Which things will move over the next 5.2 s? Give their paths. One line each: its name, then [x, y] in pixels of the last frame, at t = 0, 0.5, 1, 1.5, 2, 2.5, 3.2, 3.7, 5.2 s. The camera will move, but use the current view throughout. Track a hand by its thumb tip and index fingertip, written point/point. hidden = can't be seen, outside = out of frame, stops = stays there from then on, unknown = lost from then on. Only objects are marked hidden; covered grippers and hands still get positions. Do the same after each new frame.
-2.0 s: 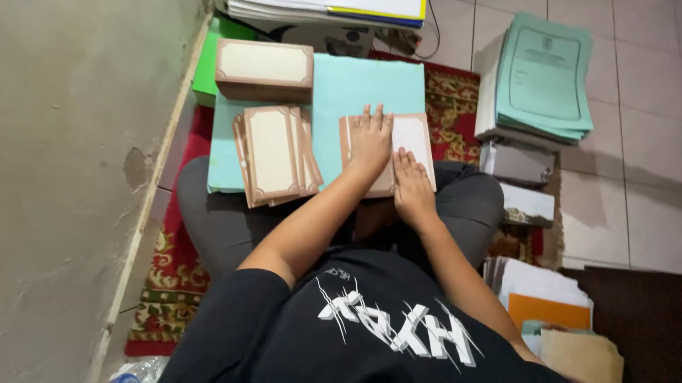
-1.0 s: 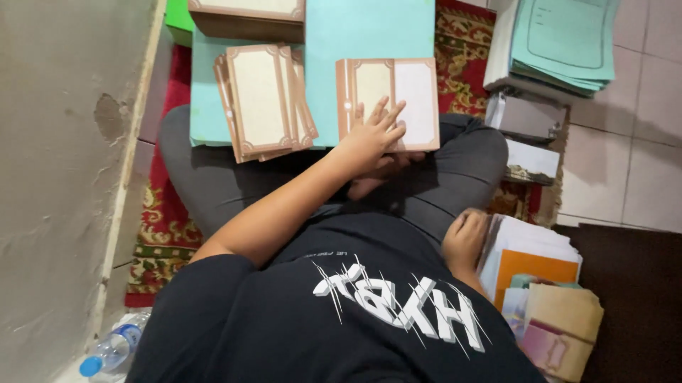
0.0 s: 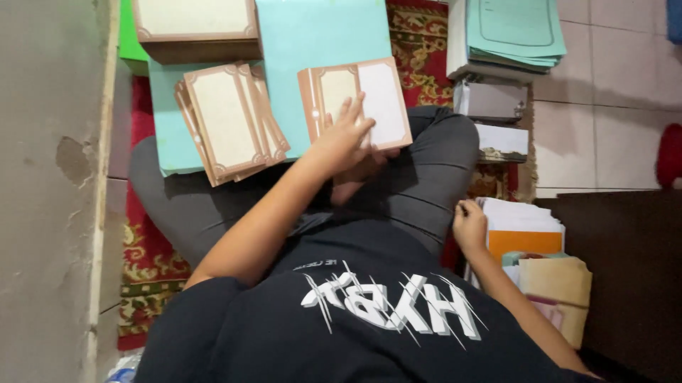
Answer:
brown-bordered cream card: [335, 106] [258, 86] [211, 99] [217, 107] stops
brown-bordered cream card: [384, 102] [384, 102] [384, 102] [357, 102] [358, 100] [357, 97] [338, 104] [332, 105] [335, 111]
left hand: [364, 152]/[370, 127] [298, 127]/[300, 99] [261, 114]/[256, 86] [360, 124]/[362, 113] [360, 121]/[363, 95] [354, 119]/[360, 97] [358, 119]/[358, 88] [350, 112]/[344, 78] [351, 95]/[339, 66]
right hand: [458, 207]/[456, 205] [420, 134]/[415, 125] [374, 97]/[376, 82] [390, 116]/[407, 100] [392, 120]/[407, 94] [393, 114]/[377, 102] [366, 130]/[362, 112] [367, 142]/[359, 121] [361, 107]/[352, 72]

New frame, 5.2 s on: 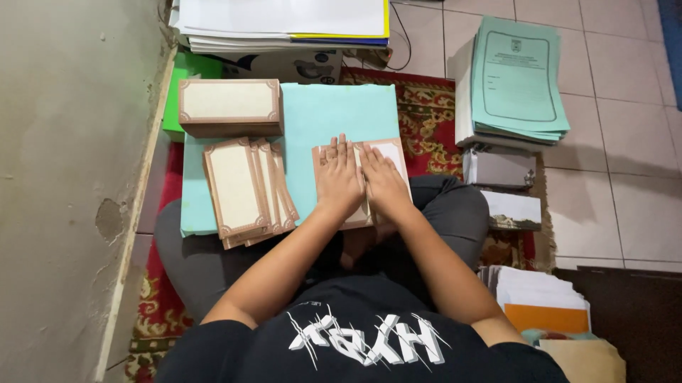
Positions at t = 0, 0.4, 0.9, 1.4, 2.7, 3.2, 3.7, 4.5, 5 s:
brown-bordered cream card: [343, 184] [343, 181] [343, 183] [342, 178] [340, 177] [350, 197] [254, 188] stops
brown-bordered cream card: [391, 157] [391, 157] [391, 157] [391, 157] [391, 157] [391, 157] [391, 157] [366, 176] [367, 176]
left hand: [359, 170]/[349, 145] [358, 167]/[348, 140] [360, 166]/[354, 141] [360, 163]/[362, 138] [364, 184]/[373, 160] [353, 246]/[380, 210] [276, 230]/[294, 206] [384, 222]/[376, 175] [371, 201]/[374, 172]
right hand: [368, 180]/[360, 150] [374, 199]/[364, 168] [373, 182]/[365, 152] [379, 219]/[369, 190] [372, 198]/[370, 172] [383, 193]/[378, 173] [387, 193]/[405, 169] [399, 190]/[414, 169] [400, 190]/[381, 177]

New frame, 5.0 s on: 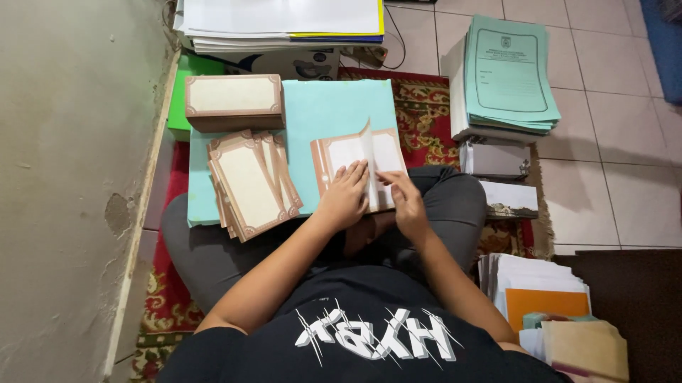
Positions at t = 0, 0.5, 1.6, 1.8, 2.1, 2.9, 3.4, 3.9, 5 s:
brown-bordered cream card: [360, 170] [343, 169] [338, 177] stops
left hand: [366, 198]/[368, 169] [355, 177]/[347, 145] [353, 178]/[350, 150] [353, 178]/[348, 149] [355, 176]/[347, 148] [360, 155]/[356, 130] [355, 177]/[348, 150] [353, 177]/[347, 150] [363, 156]/[357, 132]
right hand: [393, 185]/[375, 173] [365, 198]/[359, 188] [366, 173]/[352, 145] [363, 179]/[353, 151] [376, 197]/[360, 168] [376, 201]/[366, 173] [366, 182]/[357, 153] [360, 167]/[351, 139] [378, 208]/[370, 174]

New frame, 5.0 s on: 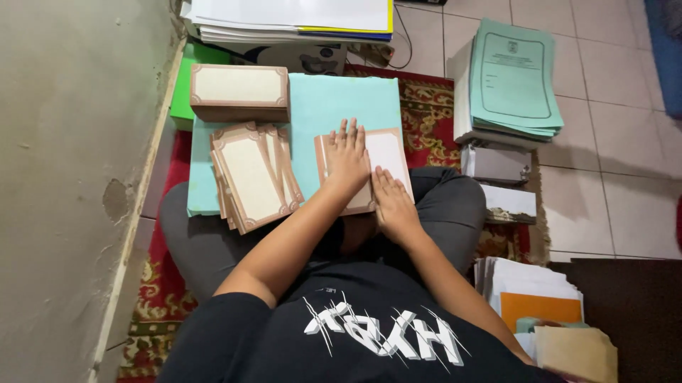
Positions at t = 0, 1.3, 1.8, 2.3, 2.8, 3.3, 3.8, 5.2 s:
brown-bordered cream card: [344, 173] [341, 170] [251, 175] stops
brown-bordered cream card: [387, 155] [387, 155] [387, 155] [359, 167] [359, 165] [355, 166] [347, 169] [338, 172]
left hand: [366, 153]/[360, 128] [346, 206]/[368, 192] [268, 216]/[282, 198] [363, 207]/[369, 178] [369, 210]/[371, 172] [366, 200]/[367, 169] [357, 177]/[358, 164] [355, 164]/[353, 136]
right hand: [378, 205]/[373, 171] [385, 186]/[381, 162] [387, 185]/[386, 164] [390, 183]/[411, 164] [396, 182]/[407, 163] [390, 188]/[389, 164] [365, 212]/[361, 178] [368, 190]/[358, 162]

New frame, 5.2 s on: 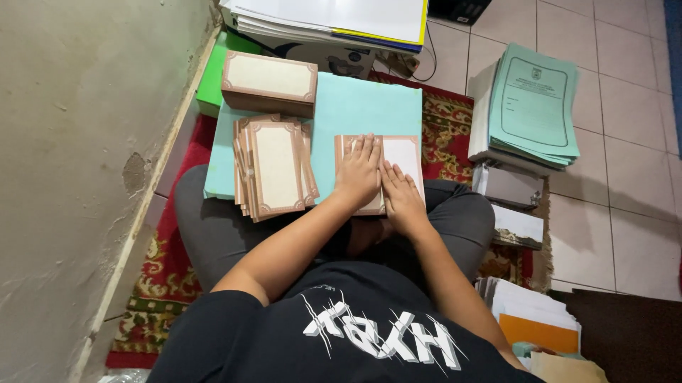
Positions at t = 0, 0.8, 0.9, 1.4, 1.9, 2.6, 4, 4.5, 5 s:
left hand: [377, 169]/[379, 141] [375, 171]/[376, 143] [374, 171]/[374, 142] [374, 169]/[375, 142] [375, 171]/[378, 143] [374, 187]/[374, 157] [381, 179]/[375, 151] [378, 188]/[374, 159] [376, 218]/[388, 184]
right hand: [387, 196]/[380, 167] [385, 178]/[376, 150] [384, 165]/[375, 139] [390, 208]/[383, 177] [383, 186]/[380, 154] [380, 162]/[376, 136] [390, 205]/[383, 174] [385, 178]/[376, 150] [406, 210]/[390, 196]

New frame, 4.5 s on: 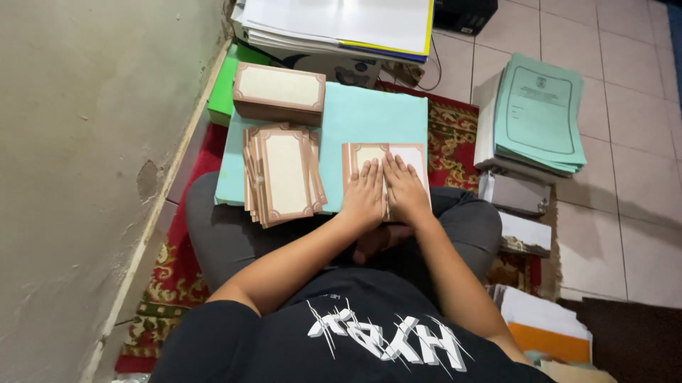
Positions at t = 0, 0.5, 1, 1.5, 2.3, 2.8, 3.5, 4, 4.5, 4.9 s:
brown-bordered cream card: [365, 181] [365, 185] [371, 181] [332, 168] [299, 171] stops
brown-bordered cream card: [411, 161] [411, 161] [411, 161] [411, 161] [390, 183] [391, 182] [386, 181] [370, 181] stops
left hand: [384, 196]/[380, 167] [381, 226]/[394, 192] [376, 223]/[396, 205] [344, 217]/[359, 203] [398, 226]/[403, 187] [398, 215]/[396, 183] [392, 210]/[397, 183] [387, 196]/[392, 174] [390, 186]/[395, 163] [382, 182]/[383, 155]
right hand: [390, 187]/[382, 159] [411, 218]/[396, 204] [414, 208]/[397, 198] [417, 210]/[400, 200] [414, 209]/[431, 196] [414, 208]/[429, 190] [419, 204]/[421, 182] [388, 213]/[386, 194] [399, 222]/[388, 194] [391, 189]/[384, 162]

